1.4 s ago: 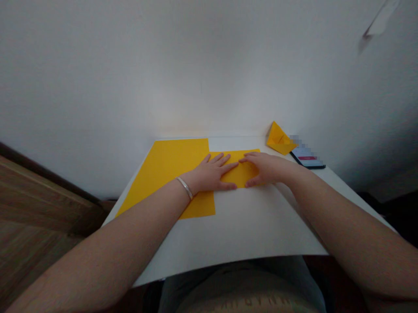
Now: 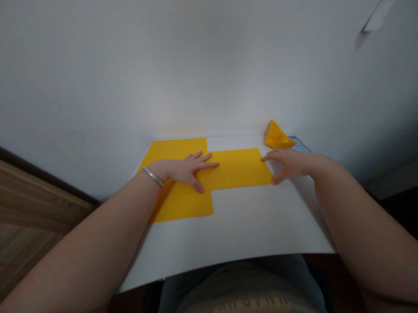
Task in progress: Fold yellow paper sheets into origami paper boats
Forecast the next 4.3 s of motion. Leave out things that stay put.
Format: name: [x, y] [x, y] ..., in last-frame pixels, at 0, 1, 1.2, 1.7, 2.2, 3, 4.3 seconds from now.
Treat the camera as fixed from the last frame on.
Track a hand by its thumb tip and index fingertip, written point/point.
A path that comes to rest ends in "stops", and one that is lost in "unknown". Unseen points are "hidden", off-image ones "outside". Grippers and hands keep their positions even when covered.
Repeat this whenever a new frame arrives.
folded yellow paper sheet: [233, 170] [230, 156] [230, 153] [229, 150] [230, 149] [224, 148] [226, 147]
left hand: [202, 193]/[217, 164] [226, 173]/[229, 162] [226, 172]/[227, 165] [222, 167]/[218, 169] [223, 165]/[219, 166] [215, 155]/[209, 159] [217, 156]/[217, 160]
right hand: [273, 182]/[260, 162] [239, 169]/[236, 169] [239, 165]/[240, 167] [231, 166]/[232, 167] [234, 162]/[234, 164] [259, 153]/[259, 153] [238, 159]/[236, 162]

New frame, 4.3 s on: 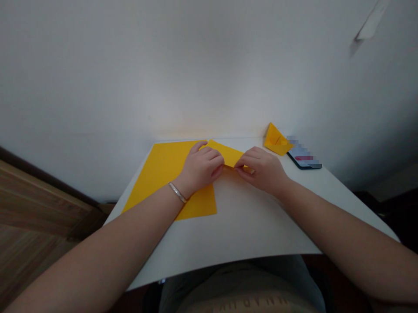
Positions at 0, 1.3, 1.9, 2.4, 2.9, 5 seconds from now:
folded yellow paper sheet: [228, 156] [233, 162] stops
left hand: [220, 164]/[220, 167] [203, 159]/[206, 151] [227, 168]/[230, 158] [230, 168]/[226, 173] [220, 159]/[224, 152] [215, 152]/[220, 144]
right hand: [238, 168]/[237, 170] [254, 159]/[254, 160] [239, 170]/[236, 172] [239, 162]/[240, 152] [242, 158]/[238, 152] [254, 149]/[251, 144]

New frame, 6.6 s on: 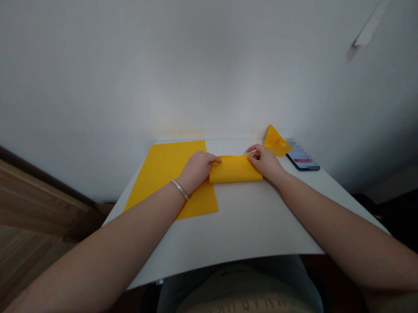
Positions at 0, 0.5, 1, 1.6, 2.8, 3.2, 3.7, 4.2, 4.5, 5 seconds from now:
left hand: [211, 161]/[219, 163] [212, 165]/[220, 166] [214, 165]/[219, 167] [218, 166]/[221, 168] [221, 182]/[222, 170] [225, 169]/[221, 170] [228, 179]/[221, 169] [230, 182]/[221, 167] [227, 185]/[220, 167] [222, 189]/[222, 167]
right hand: [249, 159]/[247, 154] [250, 158]/[242, 163] [250, 159]/[237, 161] [248, 160]/[237, 161] [239, 181]/[234, 166] [233, 178]/[231, 173] [229, 183]/[232, 173] [231, 181]/[231, 172] [235, 182]/[231, 172] [238, 184]/[233, 172]

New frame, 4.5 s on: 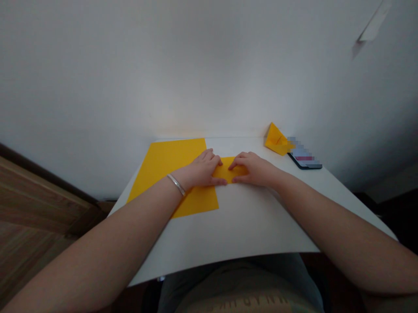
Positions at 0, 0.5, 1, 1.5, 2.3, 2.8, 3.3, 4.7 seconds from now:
folded yellow paper sheet: [229, 170] [229, 172] [229, 171] [231, 172] [231, 172] [229, 170] [230, 162] [229, 157]
left hand: [225, 183]/[219, 165] [220, 188]/[221, 165] [222, 183]/[219, 162] [218, 183]/[221, 164] [216, 188]/[221, 167] [227, 184]/[221, 166] [227, 174]/[223, 172] [218, 153]/[217, 155]
right hand: [233, 180]/[230, 171] [237, 182]/[232, 170] [237, 181]/[232, 167] [244, 181]/[239, 164] [256, 181]/[250, 164] [239, 180]/[232, 175] [241, 169]/[238, 171] [252, 158]/[251, 160]

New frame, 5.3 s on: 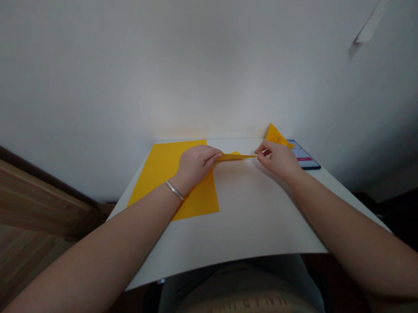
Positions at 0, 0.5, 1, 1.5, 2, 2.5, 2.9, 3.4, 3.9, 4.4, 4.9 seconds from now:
left hand: [220, 155]/[220, 156] [224, 157]/[225, 155] [227, 164]/[225, 166] [217, 160]/[215, 163] [213, 152]/[215, 160] unknown
right hand: [259, 155]/[258, 156] [249, 156]/[247, 158] [237, 164]/[237, 168] [249, 159]/[249, 163] [254, 153]/[253, 156] [244, 163]/[243, 165] [251, 155]/[248, 142] [248, 167]/[242, 166] [248, 169]/[241, 162] [249, 173]/[239, 173] [244, 177]/[243, 179]

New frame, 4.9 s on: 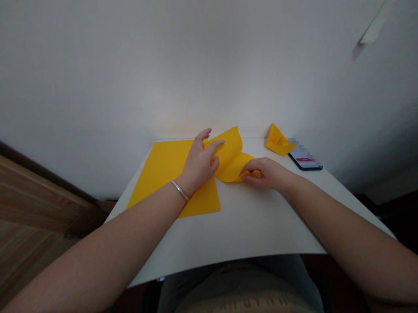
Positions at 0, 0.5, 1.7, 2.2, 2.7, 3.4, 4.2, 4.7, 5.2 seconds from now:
left hand: [215, 157]/[222, 142] [223, 166]/[232, 156] [225, 178]/[232, 162] [223, 179]/[233, 167] [229, 186]/[238, 185] [230, 188]/[236, 189] [231, 187]/[237, 189] [232, 188]/[239, 186] [241, 180]/[247, 182]
right hand: [244, 178]/[243, 180] [243, 169]/[252, 172] [249, 180]/[248, 177] unknown

